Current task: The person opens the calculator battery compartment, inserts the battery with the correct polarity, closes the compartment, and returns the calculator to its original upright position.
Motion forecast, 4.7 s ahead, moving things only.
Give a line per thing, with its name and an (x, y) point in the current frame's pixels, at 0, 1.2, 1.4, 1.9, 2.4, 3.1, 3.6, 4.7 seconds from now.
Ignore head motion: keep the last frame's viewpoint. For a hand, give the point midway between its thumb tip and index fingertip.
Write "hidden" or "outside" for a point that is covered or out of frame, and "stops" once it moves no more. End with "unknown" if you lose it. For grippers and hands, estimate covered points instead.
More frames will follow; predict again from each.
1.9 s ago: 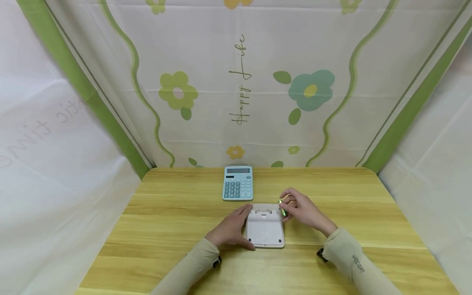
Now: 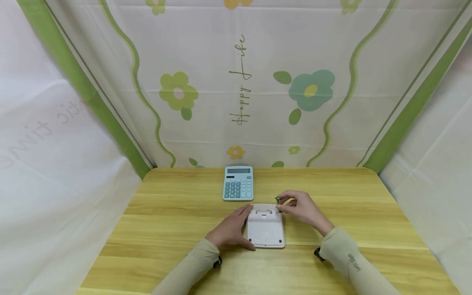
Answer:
green battery: (279, 205) (264, 208) (265, 208) (265, 211) stops
right hand: (278, 205) (260, 212) (261, 213) (260, 215) (259, 217) (258, 219) (259, 218) (268, 219)

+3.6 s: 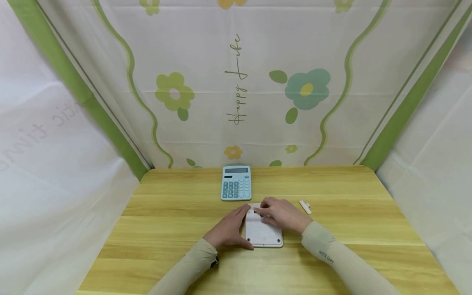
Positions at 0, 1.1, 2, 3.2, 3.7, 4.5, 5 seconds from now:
pale pink battery cover: (305, 207) (305, 207) (305, 207) (306, 207) (300, 202) (285, 196) (279, 198)
right hand: (257, 217) (266, 218) (300, 196) (305, 199) (301, 197) (285, 193) (278, 200)

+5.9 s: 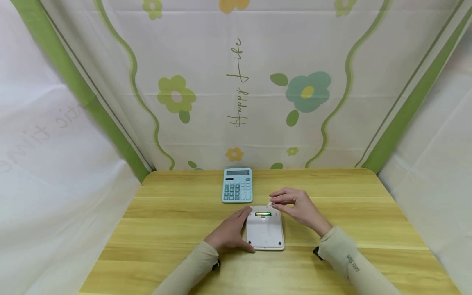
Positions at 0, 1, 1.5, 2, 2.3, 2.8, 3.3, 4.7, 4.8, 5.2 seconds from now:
pale pink battery cover: (271, 204) (262, 211) (261, 212) (262, 213) (262, 213) (262, 213) (262, 214) hidden hidden hidden
right hand: (272, 206) (261, 219) (262, 220) (263, 221) (263, 221) (264, 223) (264, 222) (270, 217) stops

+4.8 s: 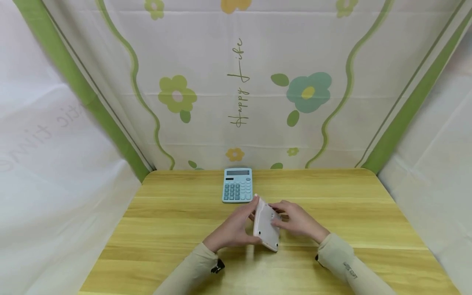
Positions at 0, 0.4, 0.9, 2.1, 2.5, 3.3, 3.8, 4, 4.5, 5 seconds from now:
pale pink calculator: (266, 225) (269, 222) (275, 220) (271, 225) (271, 226) (270, 226) (249, 228) (239, 228) (215, 225) (203, 221)
left hand: (261, 219) (268, 221) (277, 226) (262, 231) (261, 231) (255, 230) (234, 233) (225, 233) (200, 231) (188, 227)
right hand: (271, 216) (273, 214) (278, 204) (282, 216) (283, 218) (285, 230) (262, 233) (251, 235) (227, 237) (216, 226)

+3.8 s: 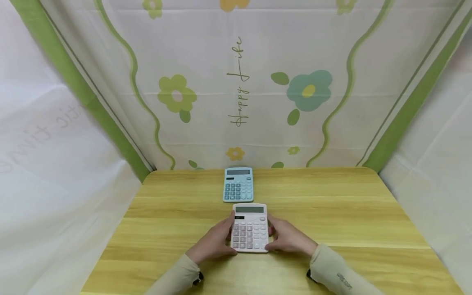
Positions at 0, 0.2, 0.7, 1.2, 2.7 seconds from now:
pale pink calculator: (250, 228) (240, 228) (216, 225) (203, 220) (209, 195)
left hand: (235, 233) (225, 233) (201, 231) (188, 227) (195, 204)
right hand: (263, 232) (252, 235) (228, 237) (217, 226) (222, 209)

